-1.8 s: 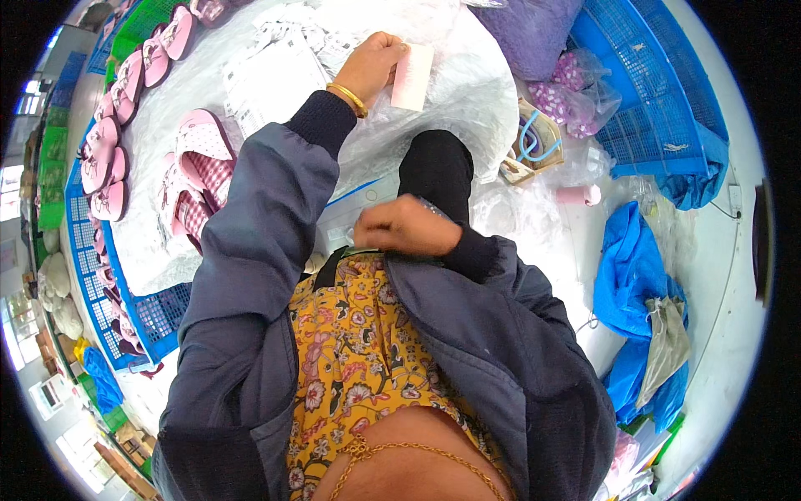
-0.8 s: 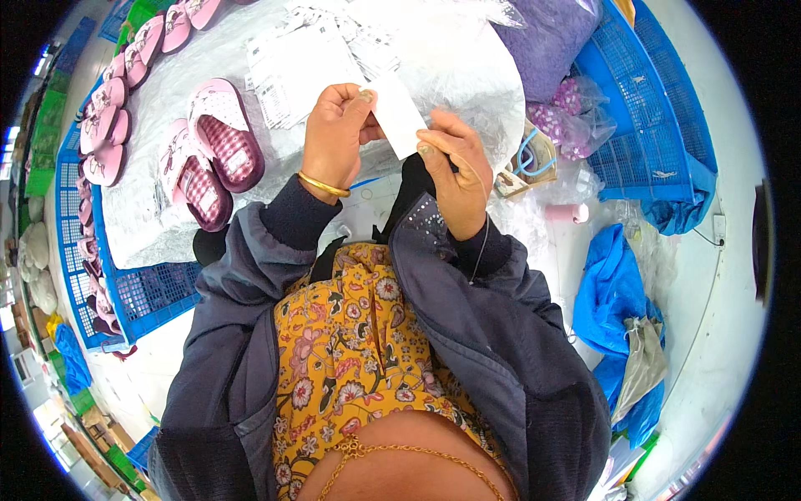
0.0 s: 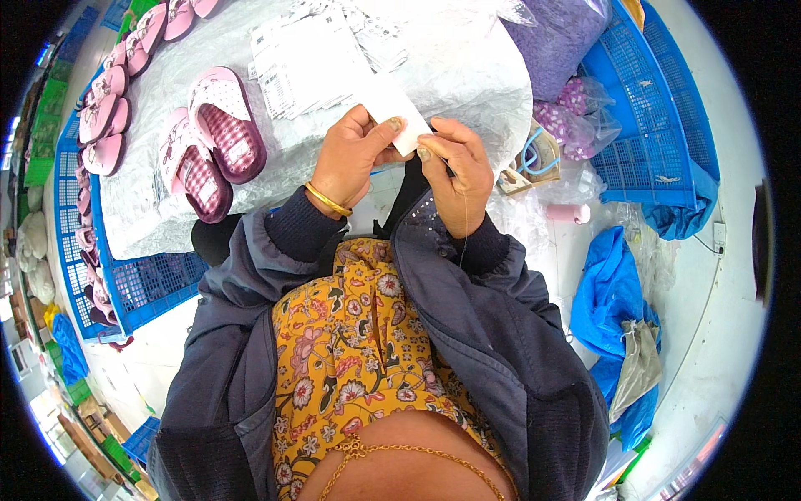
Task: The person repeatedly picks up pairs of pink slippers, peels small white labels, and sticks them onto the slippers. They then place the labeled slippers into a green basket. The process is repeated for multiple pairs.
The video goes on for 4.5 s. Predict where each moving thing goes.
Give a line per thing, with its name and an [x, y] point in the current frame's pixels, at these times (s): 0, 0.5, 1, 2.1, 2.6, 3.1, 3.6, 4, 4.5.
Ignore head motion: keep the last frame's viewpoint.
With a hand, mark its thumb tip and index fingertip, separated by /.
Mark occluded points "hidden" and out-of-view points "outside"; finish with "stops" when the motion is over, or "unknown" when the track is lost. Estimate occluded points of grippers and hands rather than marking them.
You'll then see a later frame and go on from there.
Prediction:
pink paper hang tag: [396, 113] [405, 115] [386, 127] hidden [353, 180] hidden hidden hidden hidden
long white QR-code label: hidden hidden hidden [271, 67] [276, 90] [307, 149] [301, 168] [307, 186] [316, 193]
left hand: [395, 121]/[399, 116] [391, 147]/[406, 134] [401, 160]/[404, 142] [281, 107]/[280, 95] [295, 142]/[284, 145] [298, 167]/[293, 152] [308, 173]/[307, 163] [308, 173]/[299, 161] [315, 168]/[321, 168]
right hand: [422, 154]/[426, 139] [426, 155]/[427, 141] [413, 164]/[410, 150] [362, 164]/[359, 157] [353, 134]/[352, 130] [321, 140]/[323, 135] [313, 162]/[310, 151] [321, 164]/[321, 155] [330, 157]/[330, 148]

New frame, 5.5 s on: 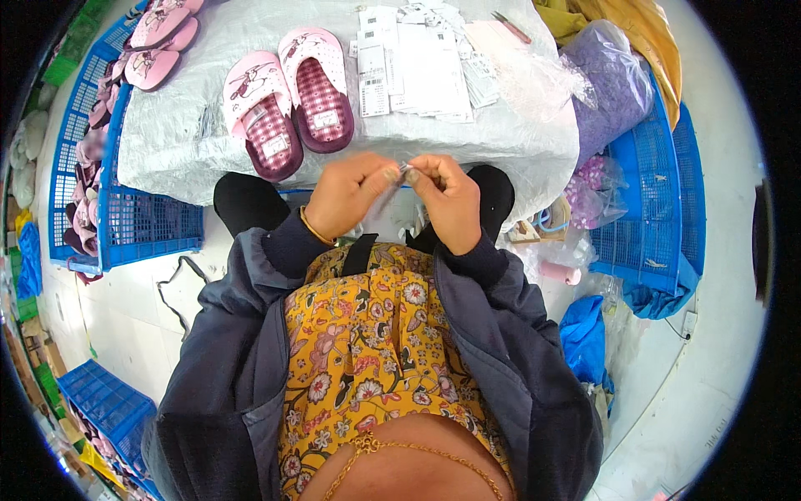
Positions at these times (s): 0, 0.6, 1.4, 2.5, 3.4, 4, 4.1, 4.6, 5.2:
long white QR-code label: [390, 194] [389, 213] [433, 177] [429, 184] [448, 164] [478, 150] [490, 149] [471, 163] [449, 161]
white printed paper label: hidden hidden hidden hidden hidden [469, 106] [473, 103] [441, 86] [378, 76]
left hand: [395, 176]/[391, 173] [396, 170]/[392, 171] [457, 80]/[457, 66] [467, 101]/[479, 87] [477, 74]/[511, 57] [451, 107]/[483, 97] [449, 108]/[475, 101] [402, 96]/[423, 84] [362, 92]/[373, 79]
right hand: [411, 175]/[412, 166] [407, 184]/[412, 175] [450, 181]/[453, 174] [451, 182]/[453, 174] [476, 157]/[479, 151] [511, 138]/[514, 132] [520, 139]/[525, 133] [495, 146]/[498, 140] [469, 143]/[473, 136]

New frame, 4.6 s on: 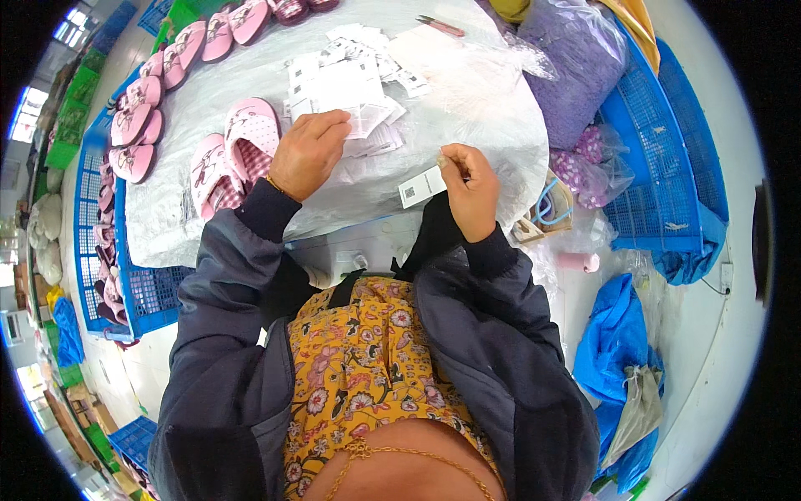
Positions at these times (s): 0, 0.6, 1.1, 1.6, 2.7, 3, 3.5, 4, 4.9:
long white QR-code label: [422, 187] [397, 192] [378, 220] [359, 251] [371, 248] [346, 246] [371, 235] [396, 225] [363, 236]
white printed paper label: [367, 120] [306, 132] [341, 185] [334, 210] [350, 230] [345, 237] [375, 229] [404, 222] hidden
small white label: hidden hidden hidden hidden hidden hidden hidden [374, 118] [373, 214]
left hand: [333, 143]/[346, 126] [297, 152]/[303, 137] [318, 205]/[327, 194] [332, 205]/[330, 200] [340, 216]/[341, 216] [350, 208]/[347, 208] [381, 111]/[363, 107] [368, 126]/[359, 123] [363, 209]/[365, 203]
right hand: [443, 161]/[445, 153] [412, 168]/[414, 159] [362, 171]/[361, 168] [351, 202]/[352, 195] [351, 226]/[353, 214] [362, 215]/[366, 200] [391, 207]/[390, 197] [403, 197]/[404, 189] [377, 212]/[370, 191]

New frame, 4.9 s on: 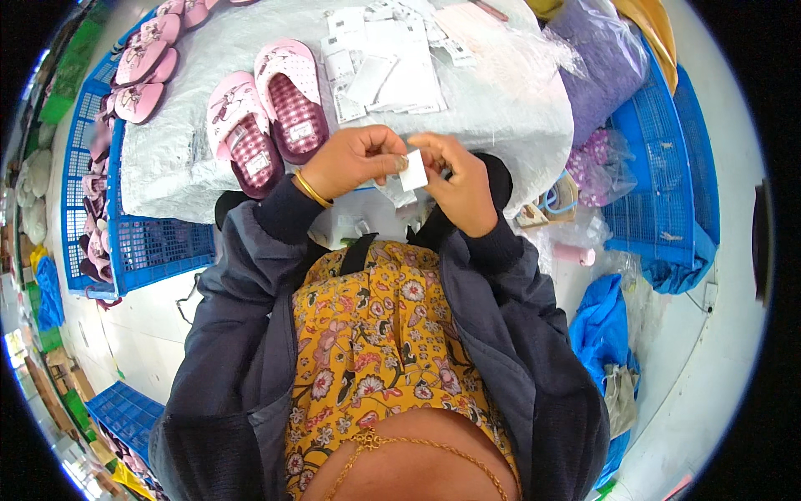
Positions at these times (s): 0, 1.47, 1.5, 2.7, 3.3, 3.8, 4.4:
pink paper hang tag: hidden [306, 208] [306, 210] [319, 206] [320, 198] stops
long white QR-code label: [398, 192] [319, 191] [318, 192] [323, 187] hidden hidden hidden
left hand: [403, 164]/[403, 159] [280, 95]/[283, 89] [279, 96]/[282, 92] [281, 101]/[288, 94] [253, 103]/[258, 95] [245, 134]/[247, 123] [258, 132]/[263, 113]
right hand: [415, 169]/[412, 146] [301, 107]/[306, 96] [300, 111]/[305, 98] [298, 113]/[304, 100] [281, 107]/[281, 103] [271, 133]/[272, 119] [287, 127]/[283, 110]

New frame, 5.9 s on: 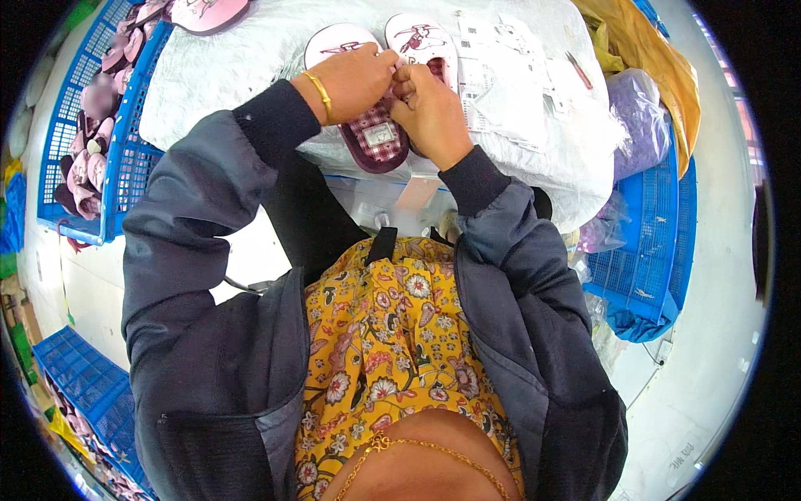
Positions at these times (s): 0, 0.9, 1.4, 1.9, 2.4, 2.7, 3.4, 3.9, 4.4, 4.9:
pink paper hang tag: [417, 193] [418, 180] [442, 148] [427, 136] [426, 136] [426, 137] [419, 146] [426, 143] [374, 138] hidden
long white QR-code label: hidden hidden [424, 164] [421, 169] [420, 171] [419, 171] [418, 177] [418, 177] [418, 148] outside
pair of pink slippers with plaid insoles: [383, 90] [384, 90] [384, 90] [384, 90] [384, 90] [384, 90] [384, 90] [384, 90] [381, 80] outside
left hand: [374, 85]/[382, 73] [355, 72]/[351, 66] [394, 79]/[397, 80] [407, 95]/[407, 84] [409, 100]/[408, 89] [410, 100]/[408, 89] [405, 108]/[405, 100] [336, 75]/[333, 67] [296, 78]/[291, 74] [294, 85]/[289, 81]
right hand: [395, 106]/[401, 82] [435, 166]/[439, 160] [444, 110]/[444, 101] [430, 100]/[426, 93] [427, 100]/[424, 95] [428, 100]/[423, 97] [421, 110]/[423, 105] [414, 113]/[425, 95] [394, 77]/[396, 57] outside

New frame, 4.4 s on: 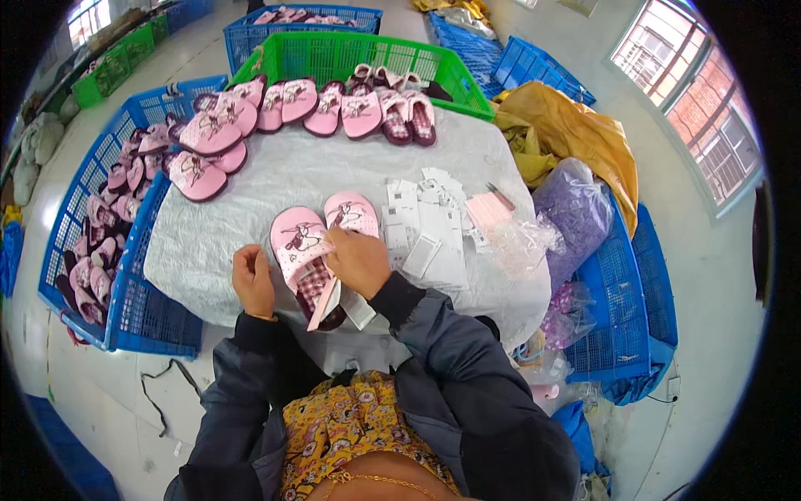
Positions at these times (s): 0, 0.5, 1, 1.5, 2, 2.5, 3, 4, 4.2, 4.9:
long white QR-code label: [357, 308] [426, 65] hidden hidden hidden hidden hidden hidden hidden hidden
pair of pink slippers with plaid insoles: [325, 254] [393, 36] [419, 102] hidden hidden hidden hidden hidden hidden hidden
pair of pink slippers with plaid insoles: [408, 118] [408, 118] [408, 118] [409, 116] [399, 137] [328, 251] stops
left hand: [261, 254]/[258, 251] [260, 260]/[257, 256] [263, 270]/[259, 265] [263, 279]/[260, 274] [263, 268]/[259, 262] [261, 254]/[256, 243] stops
right hand: [332, 254]/[332, 236] [430, 49]/[435, 44] [405, 115]/[417, 99] [405, 111]/[408, 98] [413, 131]/[417, 114] [330, 250]/[333, 225] [428, 254]/[436, 237] [384, 202]/[390, 185] [431, 184]/[440, 172] [473, 198]/[474, 197]

